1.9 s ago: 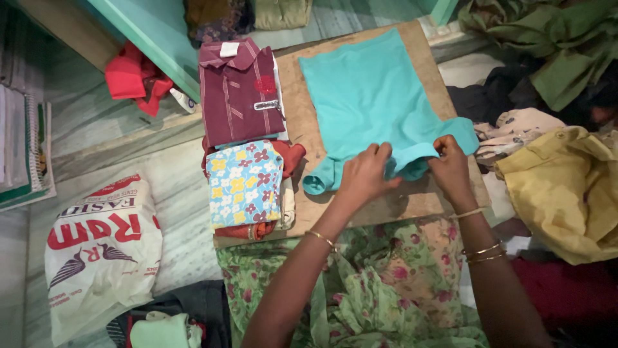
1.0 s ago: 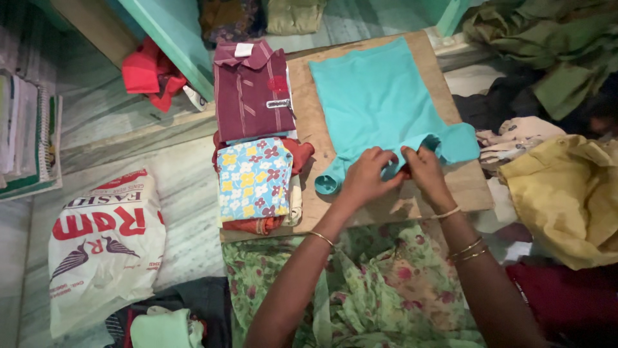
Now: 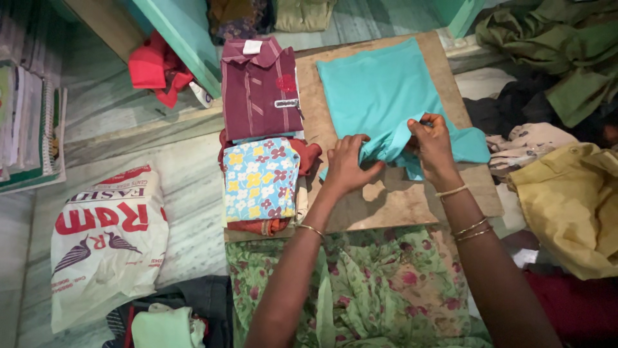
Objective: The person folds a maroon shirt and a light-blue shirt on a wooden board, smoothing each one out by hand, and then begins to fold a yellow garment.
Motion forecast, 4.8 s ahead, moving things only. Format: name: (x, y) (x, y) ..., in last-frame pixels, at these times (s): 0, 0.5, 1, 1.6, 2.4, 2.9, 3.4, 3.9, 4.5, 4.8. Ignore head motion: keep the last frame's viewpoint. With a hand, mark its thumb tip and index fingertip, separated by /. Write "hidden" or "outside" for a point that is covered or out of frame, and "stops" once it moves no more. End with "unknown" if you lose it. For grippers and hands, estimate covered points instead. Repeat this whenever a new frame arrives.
light-blue shirt: (386, 106) (385, 104) (384, 104) (388, 101) (386, 102) (385, 100) (385, 103) (388, 106) (391, 124) (394, 125)
left hand: (380, 164)/(366, 142) (368, 162)/(364, 139) (383, 164)/(363, 141) (387, 164)/(365, 139) (361, 169)/(363, 148) (391, 174)/(378, 128) (385, 152)/(381, 139) (388, 176)/(385, 159) (371, 158)/(362, 139) (376, 172)/(364, 148)
right hand: (412, 122)/(421, 119) (411, 121)/(422, 119) (409, 117)/(418, 113) (407, 118)/(419, 114) (410, 120)/(423, 116) (408, 129)/(420, 122) (425, 142)/(438, 129) (446, 167)/(451, 153) (440, 134)/(445, 121) (434, 145)/(446, 123)

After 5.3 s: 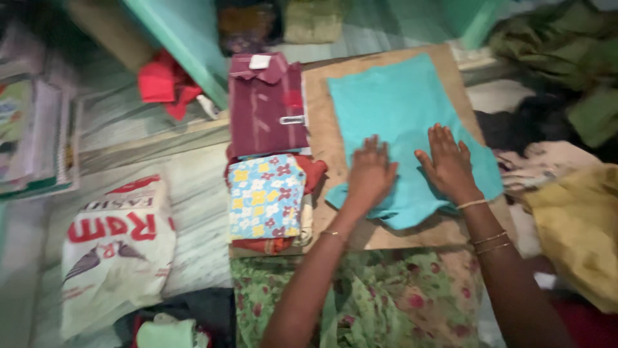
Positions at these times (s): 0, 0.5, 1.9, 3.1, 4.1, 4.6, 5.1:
light-blue shirt: (404, 141) (394, 137) (400, 138) (406, 137) (416, 139) stops
left hand: (396, 165)/(384, 143) (393, 168)/(377, 144) (349, 157)/(338, 149) (347, 124)/(335, 125) (371, 73)/(357, 63) (384, 102)/(373, 93) (413, 181)/(409, 169)
right hand: (419, 154)/(434, 130) (426, 155)/(439, 130) (431, 155)/(444, 130) (407, 177)/(396, 163) (432, 191)/(431, 214) (450, 166)/(431, 170) (471, 158)/(454, 153)

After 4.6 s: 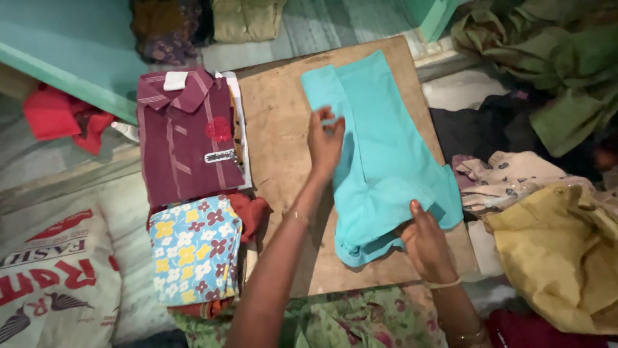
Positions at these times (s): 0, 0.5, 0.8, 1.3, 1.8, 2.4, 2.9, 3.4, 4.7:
light-blue shirt: (375, 159) (377, 168) (376, 172) (376, 170) (373, 173) (373, 156) (386, 170) (379, 166) (370, 169)
left hand: (342, 121)/(329, 110) (375, 227)/(369, 211) (389, 251)/(379, 223) (393, 253)/(383, 227) (382, 206)/(380, 192) (421, 211)/(408, 173) (383, 122)/(393, 106) (380, 88)/(384, 86) (352, 133)/(354, 110)
right hand: (417, 203)/(397, 204) (439, 192)/(421, 182) (444, 200)/(428, 186) (426, 205)/(432, 191) (421, 223)/(423, 200) (458, 202)/(462, 185) (439, 211)/(459, 188) (443, 208)/(448, 190) (397, 258)/(390, 238)

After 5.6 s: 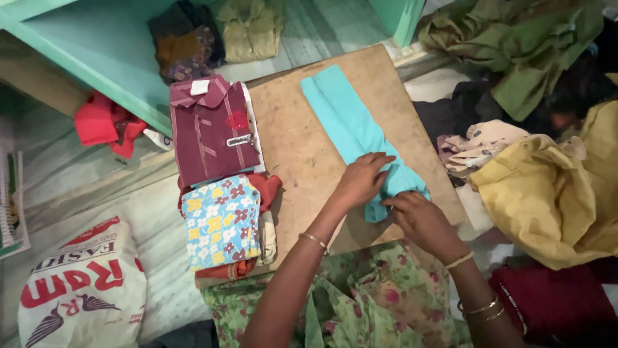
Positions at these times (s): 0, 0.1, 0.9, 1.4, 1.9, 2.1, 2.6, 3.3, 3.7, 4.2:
light-blue shirt: (359, 141) (361, 142) (356, 145) (357, 146) (360, 147) (360, 143) (356, 146) (356, 161) (361, 161) (356, 144)
left hand: (384, 172)/(392, 157) (387, 177)/(394, 162) (363, 202)/(380, 185) (367, 213)/(373, 199) (351, 199)/(358, 176) (370, 204)/(391, 185) (360, 197)/(373, 178) (354, 207)/(363, 195) (347, 172)/(351, 157) (333, 132)/(329, 128)
right hand: (393, 215)/(385, 204) (396, 216)/(388, 205) (414, 196)/(399, 187) (416, 194)/(400, 184) (426, 186)/(411, 173) (420, 190)/(402, 177) (422, 187)/(400, 168) (404, 212)/(384, 202) (393, 176)/(388, 171) (366, 134)/(372, 115)

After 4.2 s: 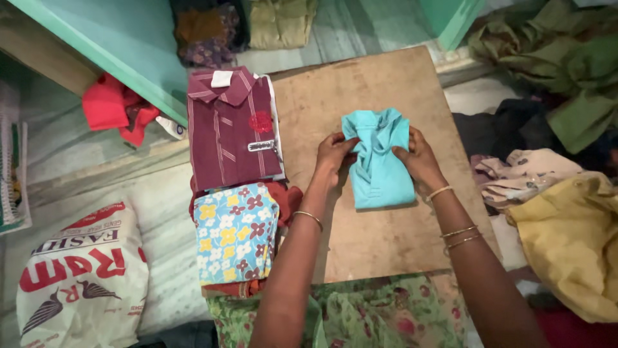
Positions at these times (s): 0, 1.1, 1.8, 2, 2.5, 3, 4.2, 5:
light-blue shirt: (379, 159) (372, 153) (374, 156) (369, 157) (330, 185) (241, 195) (219, 231) (232, 220)
left hand: (355, 143)/(351, 137) (349, 146)/(327, 144) (361, 188)/(348, 180) (355, 185)/(347, 180) (305, 177)/(332, 165) (193, 187)/(216, 159) (157, 230)/(150, 203) (227, 222)/(219, 201)
right hand: (393, 151)/(401, 129) (360, 175)/(367, 146) (367, 217)/(367, 181) (369, 212)/(360, 180) (344, 229)/(330, 204) (305, 251)/(261, 241) (274, 201)/(255, 190) (237, 232)/(225, 205)

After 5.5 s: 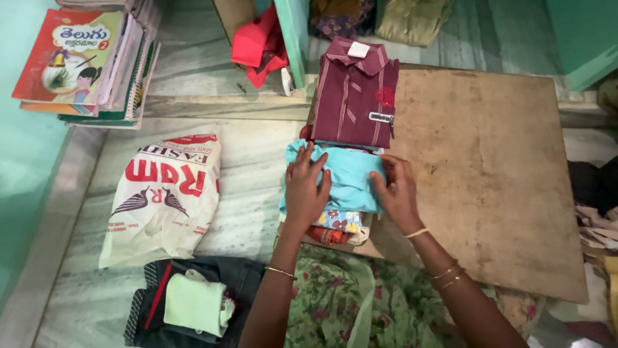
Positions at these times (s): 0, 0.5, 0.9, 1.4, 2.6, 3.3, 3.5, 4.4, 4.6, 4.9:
light-blue shirt: (340, 180) (334, 178) (326, 173) (317, 138) (367, 184) (361, 90) (355, 101) (350, 86) (352, 86) (361, 84)
left hand: (326, 173)/(324, 155) (279, 160)/(285, 169) (274, 164)/(293, 167) (274, 139)/(246, 97) (362, 173)/(355, 143) (324, 115)/(341, 114) (323, 115)/(329, 111) (315, 115)/(314, 114) (332, 105)/(314, 89) (366, 96)/(361, 77)
right hand: (370, 175)/(378, 159) (377, 177)/(378, 178) (354, 156)/(363, 145) (321, 109)/(319, 80) (404, 154)/(401, 145) (383, 50)/(382, 44) (369, 75)/(375, 63) (388, 85)/(387, 77) (380, 90)/(379, 86) (378, 85)/(382, 90)

